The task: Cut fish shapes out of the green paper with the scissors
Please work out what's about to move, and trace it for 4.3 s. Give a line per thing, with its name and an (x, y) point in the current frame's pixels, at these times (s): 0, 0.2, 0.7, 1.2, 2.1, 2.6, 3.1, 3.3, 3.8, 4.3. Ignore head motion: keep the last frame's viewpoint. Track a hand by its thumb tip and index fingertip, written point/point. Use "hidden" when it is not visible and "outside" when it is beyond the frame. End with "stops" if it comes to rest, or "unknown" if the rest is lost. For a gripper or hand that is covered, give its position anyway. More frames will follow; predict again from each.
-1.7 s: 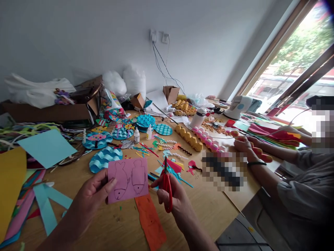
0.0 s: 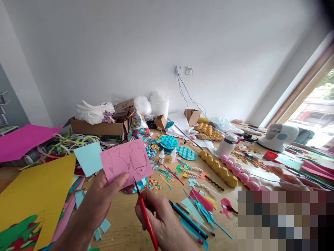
pink paper with fish drawings: (127, 163) (128, 163) (130, 165) (134, 169) (137, 173) (140, 175) (142, 178) (142, 179) stops
red-handled scissors: (144, 209) (144, 207) (146, 206) (148, 207) (150, 208) (152, 209) (154, 209) (154, 209) stops
left hand: (133, 172)/(128, 175) (132, 171)/(130, 176) (133, 174)/(132, 179) (139, 179)/(134, 190) (139, 178)/(136, 191) (141, 180)/(140, 188) (145, 182)/(144, 188) (144, 184)/(143, 189) (145, 183)/(142, 193) (145, 185)/(143, 192)
right hand: (137, 208)/(143, 216) (135, 205)/(143, 215) (135, 203)/(146, 219) (137, 202)/(147, 219) (140, 200)/(148, 220) (142, 201)/(151, 220) (144, 201)/(152, 220) (143, 202)/(152, 220) (145, 204)/(151, 219) (145, 202)/(155, 220)

